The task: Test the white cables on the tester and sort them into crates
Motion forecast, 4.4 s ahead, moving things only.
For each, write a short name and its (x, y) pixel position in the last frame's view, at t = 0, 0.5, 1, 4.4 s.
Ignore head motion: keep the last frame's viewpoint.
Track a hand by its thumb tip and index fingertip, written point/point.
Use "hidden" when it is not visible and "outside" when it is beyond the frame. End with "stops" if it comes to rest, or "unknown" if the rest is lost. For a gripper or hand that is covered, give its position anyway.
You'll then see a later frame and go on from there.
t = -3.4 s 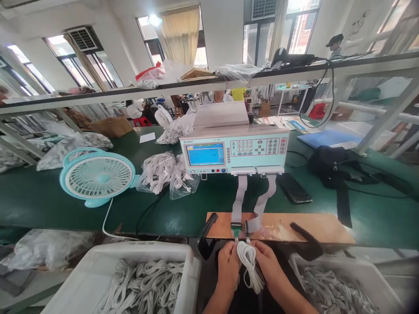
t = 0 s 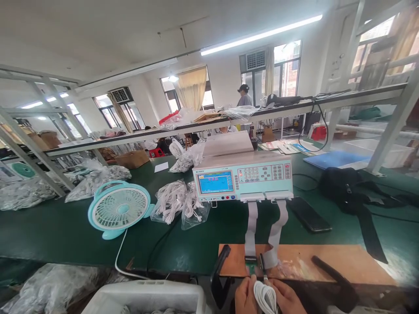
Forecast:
coiled white cable: (264, 297) (264, 310) (269, 306) hidden
right hand: (264, 281)/(264, 293) (276, 308)/outside (270, 285)/(278, 298) outside

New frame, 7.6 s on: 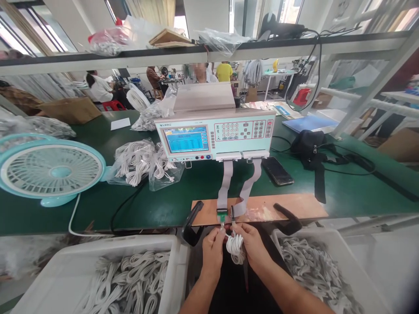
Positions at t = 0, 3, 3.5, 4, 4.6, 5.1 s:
coiled white cable: (236, 247) (235, 247) (240, 269) (260, 268) (254, 295) outside
coiled white cable: hidden hidden (218, 281) (222, 286) (227, 293) (235, 293)
right hand: (235, 224)/(235, 235) (233, 227)/(232, 234) (238, 242)/(244, 253) (274, 288)/(266, 268) (260, 306)/(257, 311) outside

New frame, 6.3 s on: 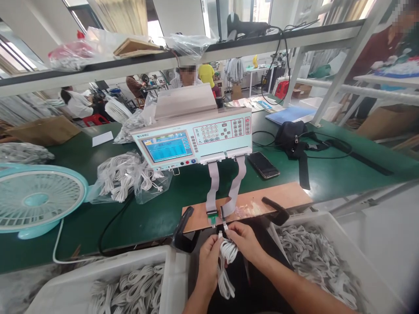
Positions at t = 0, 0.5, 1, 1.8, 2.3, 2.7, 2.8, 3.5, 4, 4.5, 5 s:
coiled white cable: (228, 251) (222, 247) (221, 245) (220, 241) hidden hidden hidden hidden hidden hidden hidden
coiled white cable: (225, 281) (217, 276) (222, 275) hidden hidden (237, 276) (237, 267) (243, 247) (233, 256) (237, 262) (229, 248)
left hand: (223, 237)/(224, 242) (217, 233)/(222, 239) (217, 235)/(219, 234) (212, 227)/(217, 235) unknown

